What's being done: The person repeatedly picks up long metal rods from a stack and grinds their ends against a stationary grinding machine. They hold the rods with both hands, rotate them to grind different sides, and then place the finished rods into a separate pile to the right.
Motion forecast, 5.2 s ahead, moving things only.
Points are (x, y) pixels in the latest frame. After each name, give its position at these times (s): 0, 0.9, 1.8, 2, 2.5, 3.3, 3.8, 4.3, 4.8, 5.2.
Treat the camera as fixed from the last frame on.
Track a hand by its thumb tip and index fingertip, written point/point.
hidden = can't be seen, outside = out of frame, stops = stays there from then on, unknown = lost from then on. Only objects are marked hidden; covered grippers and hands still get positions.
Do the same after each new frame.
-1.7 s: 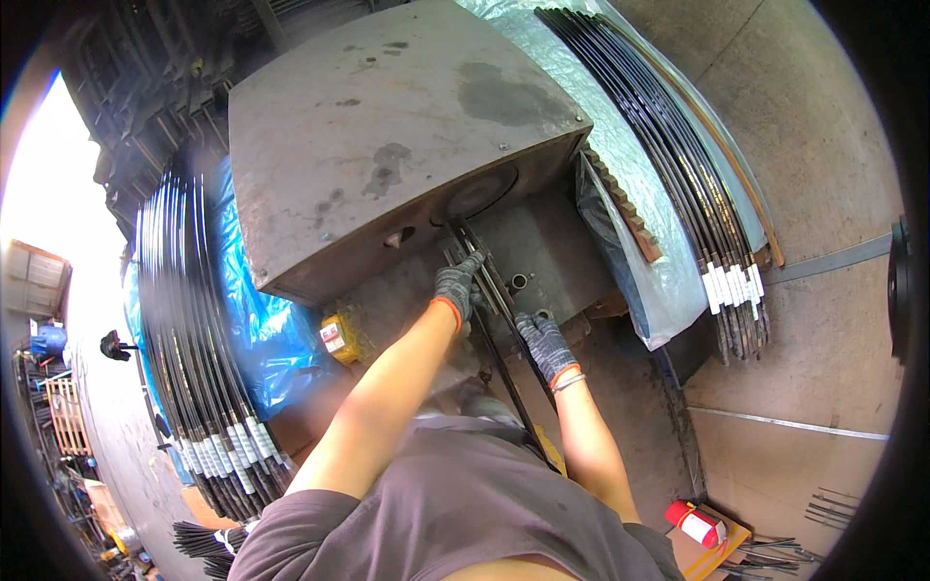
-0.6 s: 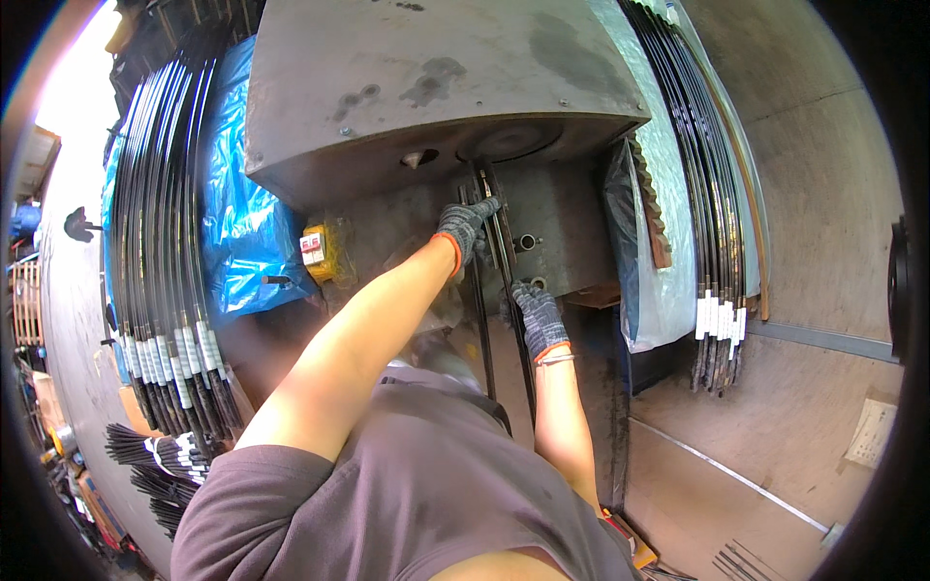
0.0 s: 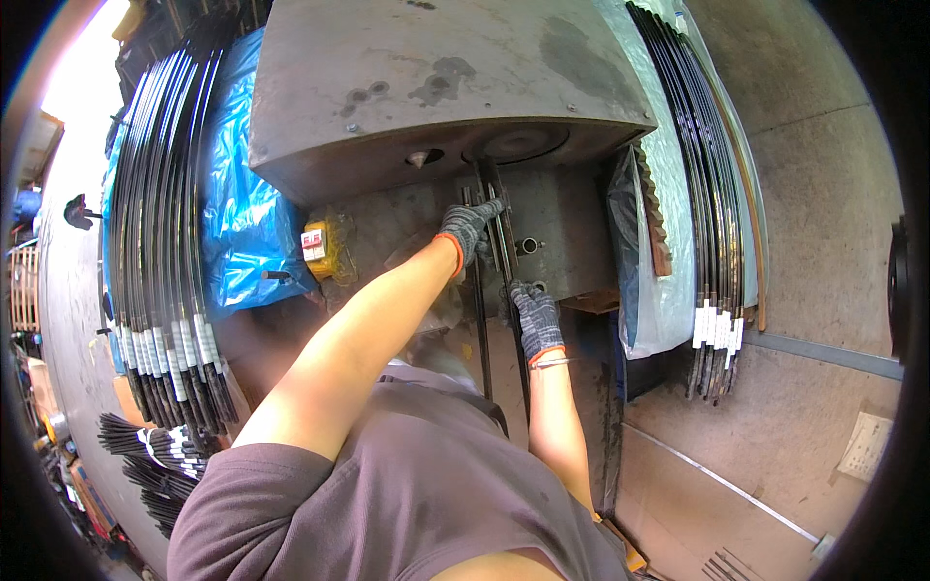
long black metal rod: (517, 334) (516, 330) (519, 329) (518, 328) (517, 328) (528, 328) (536, 314) (533, 299) stops
long black metal rod: (482, 331) (481, 328) (483, 329) (483, 329) (483, 329) (493, 318) (513, 307) (515, 313) stops
left hand: (501, 200)/(492, 218) (501, 201)/(495, 216) (502, 202)/(498, 217) (499, 202)/(496, 216) (501, 201)/(496, 218) (482, 181)/(483, 207) (514, 227)/(491, 225) stops
right hand: (511, 286)/(508, 293) (508, 280)/(507, 288) (514, 289)/(507, 285) (515, 288)/(507, 278) (509, 280)/(504, 278) (502, 336)/(493, 333) (512, 312)/(512, 315) (512, 292)/(511, 292) stops

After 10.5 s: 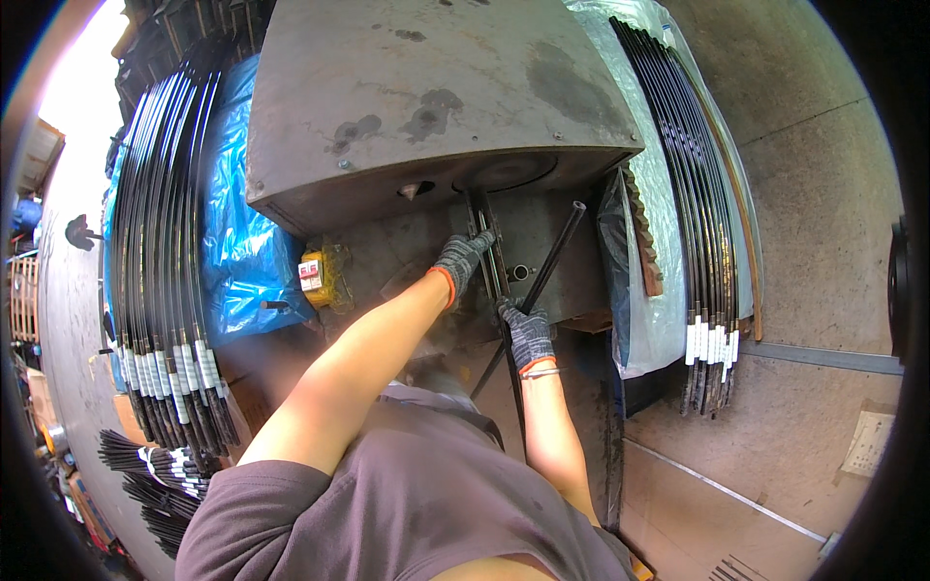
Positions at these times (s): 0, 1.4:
long black metal rod: (525, 309) (471, 338)
long black metal rod: (509, 343) (453, 342)
left hand: (495, 231)/(487, 247) (459, 255)/(473, 257)
right hand: (500, 304)/(501, 304) (458, 347)/(448, 360)

